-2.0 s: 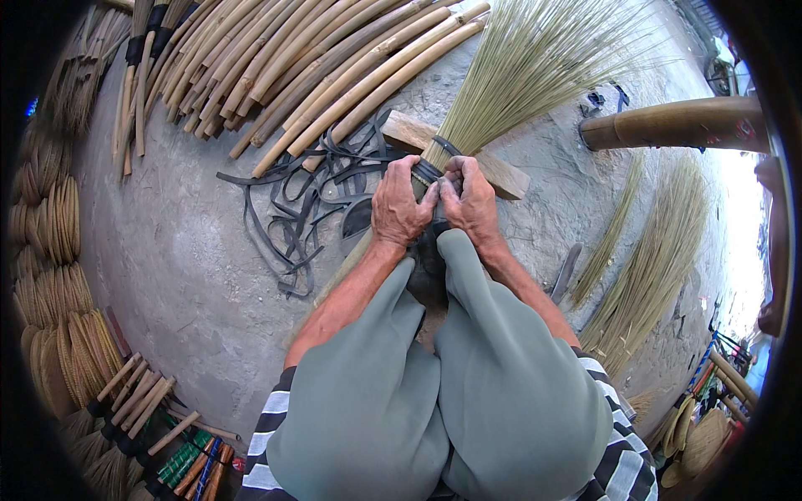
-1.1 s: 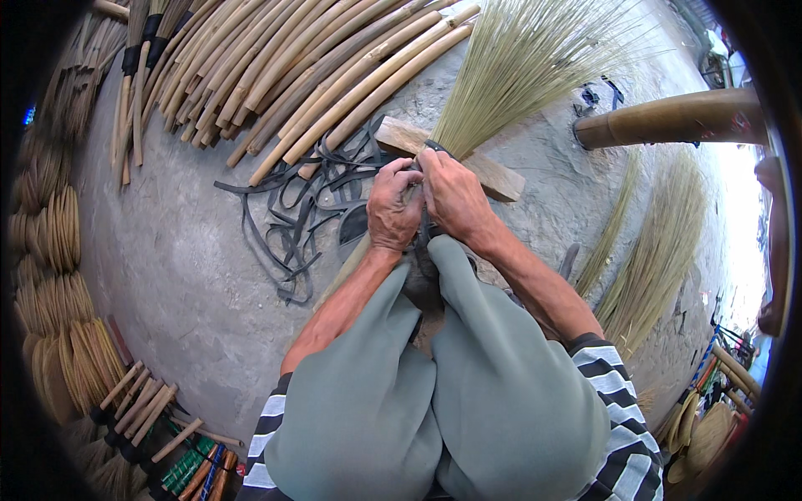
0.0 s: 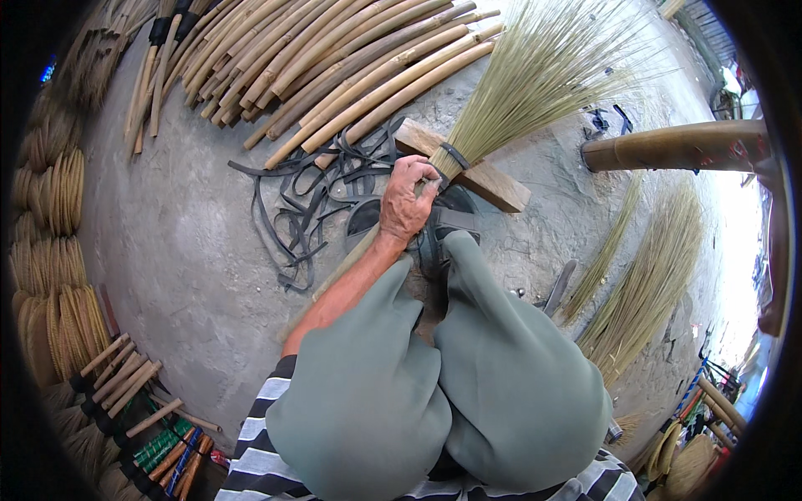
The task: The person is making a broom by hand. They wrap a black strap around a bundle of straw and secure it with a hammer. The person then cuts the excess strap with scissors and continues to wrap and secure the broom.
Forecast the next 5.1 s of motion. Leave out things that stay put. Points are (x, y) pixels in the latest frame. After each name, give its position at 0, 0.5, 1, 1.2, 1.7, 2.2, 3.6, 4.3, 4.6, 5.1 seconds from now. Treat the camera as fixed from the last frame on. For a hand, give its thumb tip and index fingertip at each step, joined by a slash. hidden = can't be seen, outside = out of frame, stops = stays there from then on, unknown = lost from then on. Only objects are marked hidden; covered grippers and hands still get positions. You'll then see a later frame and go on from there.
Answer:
straw broom with bamboo handle: (450, 159) (449, 159) (449, 158) (449, 157) (448, 158) (448, 157) (449, 157) (441, 152) (431, 136) (411, 125)
black-handled hammer: hidden (493, 215) (470, 198) (474, 197) (471, 196) (470, 192) (455, 194) hidden hidden hidden
left hand: (435, 185)/(433, 175) (435, 185)/(433, 175) (435, 186)/(432, 173) (436, 185)/(433, 174) (434, 184)/(432, 173) (445, 190)/(417, 160) (446, 194)/(419, 165) (376, 246)/(367, 224) (324, 317)/(309, 301) (319, 322)/(303, 305)
right hand: (519, 327)/(529, 319) (484, 231)/(492, 218) (462, 217)/(471, 207) (465, 218)/(474, 202) (465, 215)/(478, 202) (467, 211)/(474, 194) (458, 225)/(470, 209) (553, 338)/(562, 333) (564, 351)/(572, 347) (539, 318)/(547, 311)

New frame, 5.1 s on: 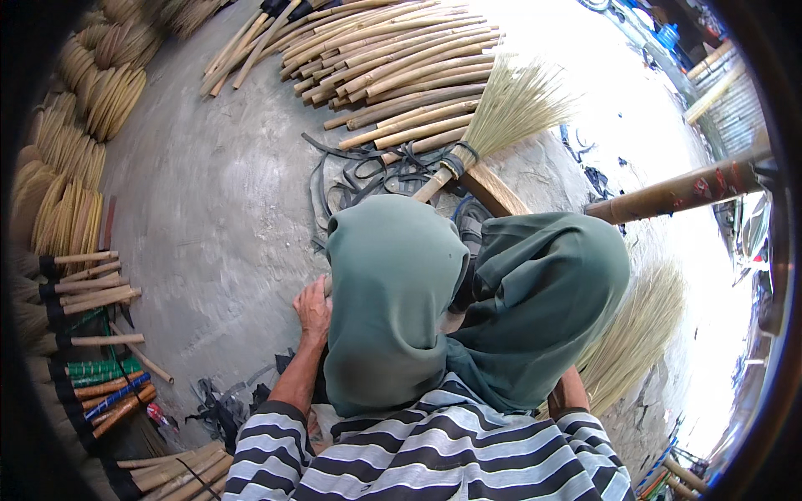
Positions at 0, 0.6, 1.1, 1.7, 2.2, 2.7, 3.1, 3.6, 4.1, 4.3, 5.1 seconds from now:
straw broom with bamboo handle: (462, 154) (475, 183) (479, 171) (487, 173) (488, 175) (497, 171) (494, 177) (486, 177) (508, 161) (508, 151) (455, 167)
long knife with red handle: hidden hidden (548, 329) (542, 331) (530, 283) (512, 227) (503, 219) (505, 217) (502, 223) (497, 223) (472, 223)
left hand: (330, 295)/(321, 274) (328, 284)/(325, 268) (505, 229)/(512, 215) (444, 231)/(450, 215) (386, 275)/(388, 260) (397, 279)/(399, 262) (400, 260)/(403, 248) (377, 249)/(381, 239) (408, 251)/(414, 236) (448, 232)/(455, 213) (376, 250)/(372, 232)
right hand: (526, 347)/(535, 344) (517, 347)/(527, 342) (524, 348)/(535, 344) (509, 360)/(519, 362) (514, 363)/(520, 366) (537, 317)/(541, 319) (501, 256)/(504, 262) (490, 261)/(494, 266) (491, 267)/(497, 267) (496, 262)/(502, 264) (503, 263)/(510, 263)

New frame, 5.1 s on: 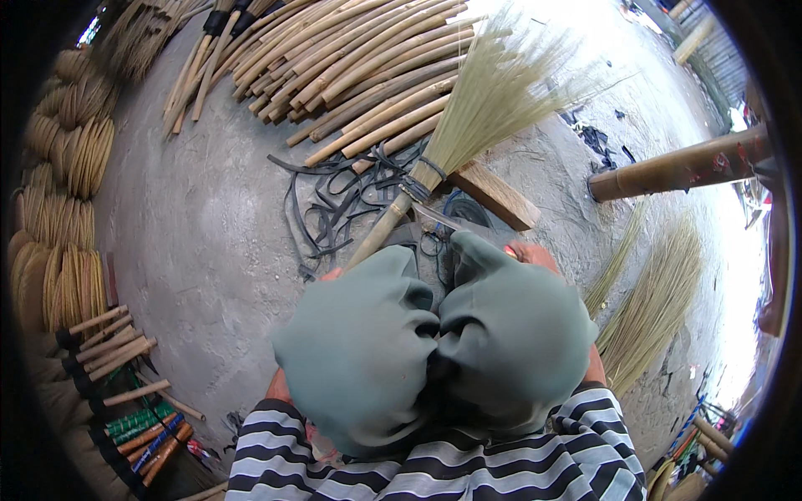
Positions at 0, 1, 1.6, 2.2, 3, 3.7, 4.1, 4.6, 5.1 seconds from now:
black fabric strip: hidden (309, 396) (283, 402) (225, 462) (199, 372) (170, 371) (177, 299) (118, 361) (64, 260)
left hand: (361, 277)/(354, 258) (340, 377)/(335, 374) (250, 406)/(251, 405) (209, 482)/(199, 472) (270, 409)/(287, 402) (194, 412)/(195, 396) (224, 384)/(220, 367) (39, 316)/(55, 284) unknown
right hand: (504, 258)/(513, 256) (558, 272)/(562, 274) (163, 467)/(147, 322) (257, 469)/(252, 452) (117, 375)/(160, 372) (90, 305)/(122, 300) (91, 156)/(107, 151) (163, 138)/(215, 86) (244, 333)/(242, 307)

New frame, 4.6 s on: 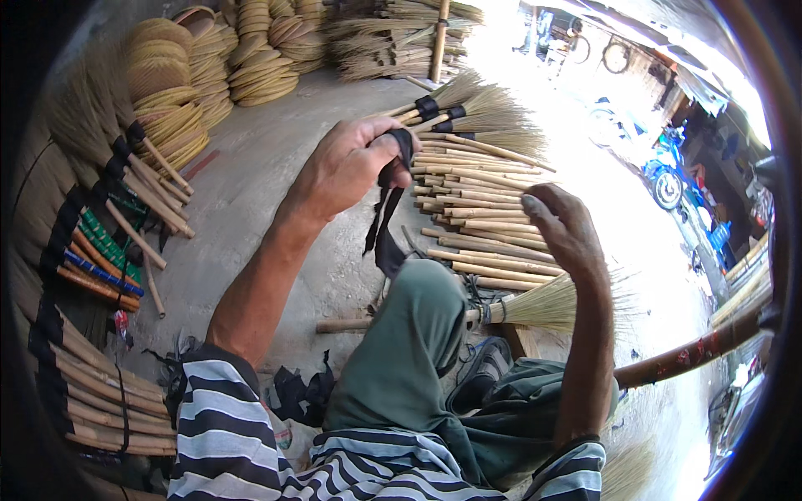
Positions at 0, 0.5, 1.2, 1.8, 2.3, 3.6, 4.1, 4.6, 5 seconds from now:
long knife with red handle: hidden hidden hidden hidden hidden hidden (485, 466) (478, 468) (514, 472)
black fabric strip: (388, 207) (490, 178) (533, 201) (497, 314) (471, 332) (458, 212) (439, 207) (444, 199) (452, 202)
left hand: (400, 137)/(414, 148) (523, 37)/(548, 55) (546, 86)/(558, 101) (500, 285)/(498, 305) (467, 307)/(462, 321) (491, 158)/(484, 158) (467, 165)/(463, 166) (466, 150)/(468, 155) (479, 153)/(481, 156)
right hand: (525, 199)/(524, 196) (454, 269)/(435, 265) (509, 264)/(502, 266) (505, 311)/(501, 310) (482, 332)/(485, 329) (617, 448)/(629, 413) (496, 462)/(500, 464) (455, 484)/(470, 485) (498, 473)/(495, 476)

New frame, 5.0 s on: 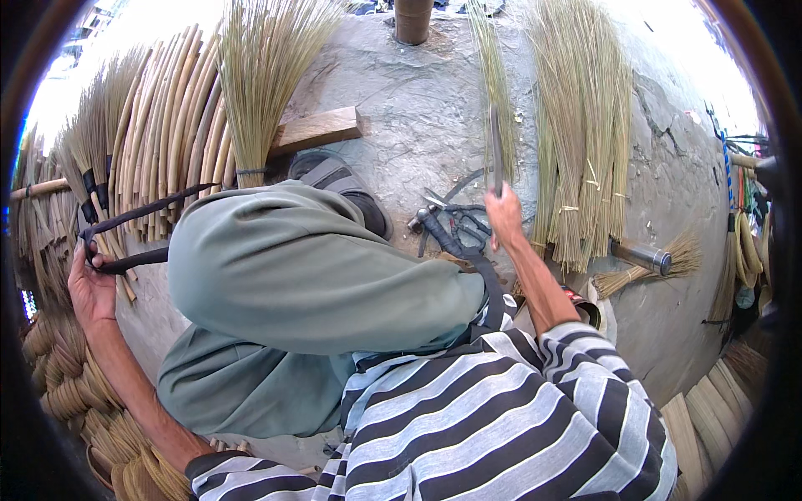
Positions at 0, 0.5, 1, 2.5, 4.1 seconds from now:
long knife with red handle: (497, 169) (504, 136) (506, 156) stops
black fabric strip: (132, 261) (138, 262) (148, 212) (100, 164) hidden
black-handled scissors: (461, 217) (461, 217) (460, 220) (197, 108) (82, 111)
left hand: (81, 247)/(84, 238) (88, 241)/(92, 233) (103, 194)/(110, 190) unknown
right hand: (489, 190)/(494, 190) (508, 161)/(517, 154) (473, 238)/(479, 220) (252, 78)/(236, 123) unknown

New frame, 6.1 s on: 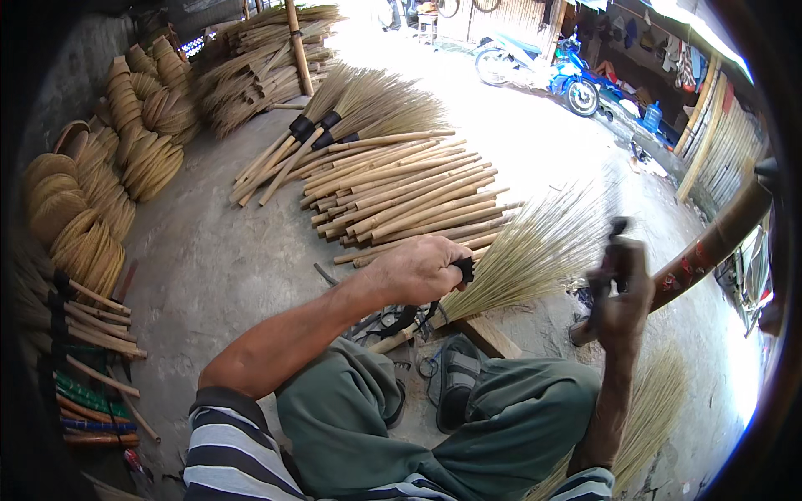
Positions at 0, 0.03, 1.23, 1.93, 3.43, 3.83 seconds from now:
black fabric strip: (459, 273) (458, 273) (477, 288) (415, 307) (418, 296) (474, 320)
black-handled scissors: (614, 240) (639, 239) hidden (496, 473) (496, 473) hidden
left hand: (454, 273)/(451, 283) (454, 272)/(452, 281) (492, 275)/(508, 281) (427, 248)/(440, 252) (392, 209)/(406, 214) (490, 275)/(500, 271)
right hand: (595, 257)/(606, 253) (611, 264)/(617, 261) (482, 301)/(469, 285) (575, 438)/(580, 437) outside/(493, 500) (513, 334)/(516, 314)

